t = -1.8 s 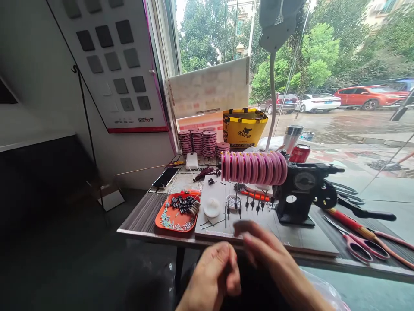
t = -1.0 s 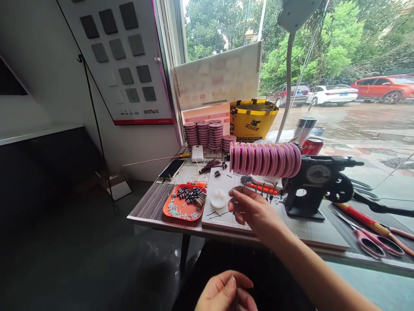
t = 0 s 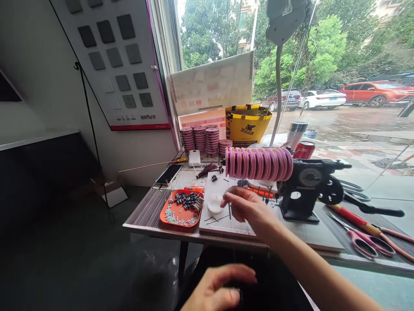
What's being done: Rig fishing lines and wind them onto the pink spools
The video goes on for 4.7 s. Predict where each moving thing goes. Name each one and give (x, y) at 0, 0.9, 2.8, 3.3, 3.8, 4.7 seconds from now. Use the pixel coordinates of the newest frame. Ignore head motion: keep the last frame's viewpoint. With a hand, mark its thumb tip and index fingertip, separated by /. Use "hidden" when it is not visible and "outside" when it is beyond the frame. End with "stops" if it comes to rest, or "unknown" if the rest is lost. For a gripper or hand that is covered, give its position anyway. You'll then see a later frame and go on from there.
clear fishing line with black rig fittings: (231, 226) (230, 227) (228, 228) (228, 207) (231, 217) (231, 220)
left hand: (241, 275)/(249, 262) (234, 251)/(230, 262) unknown
right hand: (227, 194)/(228, 202) (230, 200)/(229, 205) (229, 200)/(228, 204) (227, 199)/(230, 205) (230, 205)/(237, 215) (236, 214)/(234, 217)

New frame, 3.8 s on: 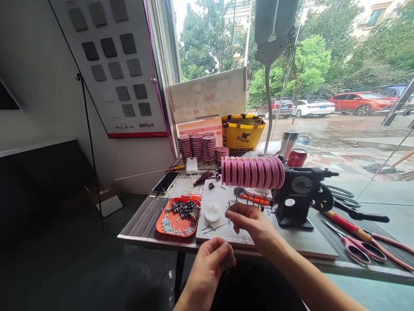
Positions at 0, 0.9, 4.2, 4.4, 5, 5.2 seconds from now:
clear fishing line with black rig fittings: (228, 226) (229, 229) (227, 244) stops
clear fishing line with black rig fittings: hidden (236, 208) (239, 245) (240, 240) (233, 233) (235, 240)
left hand: (230, 242)/(230, 252) (228, 253)/(230, 257) unknown
right hand: (227, 214)/(234, 224) (234, 224)/(231, 226) (239, 217)/(240, 224) (237, 219)/(240, 228) (231, 225)/(233, 233) (234, 222)/(236, 231)

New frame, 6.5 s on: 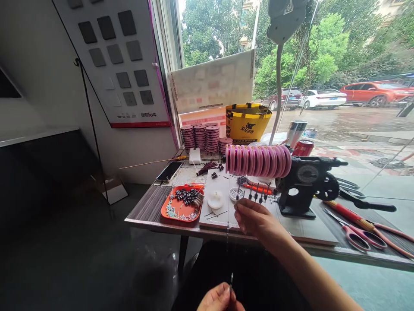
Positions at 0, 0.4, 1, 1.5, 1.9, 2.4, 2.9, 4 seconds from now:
clear fishing line with black rig fittings: (235, 233) (235, 233) (235, 227) (239, 212) (242, 218) (242, 222) (241, 222) (242, 215)
right hand: (238, 205)/(239, 209) (239, 205)/(239, 209) (237, 205)/(238, 213) (238, 209)/(242, 216) (237, 226)/(243, 237) (236, 262)/(237, 271) (239, 256)/(236, 258) (244, 193)/(241, 199)

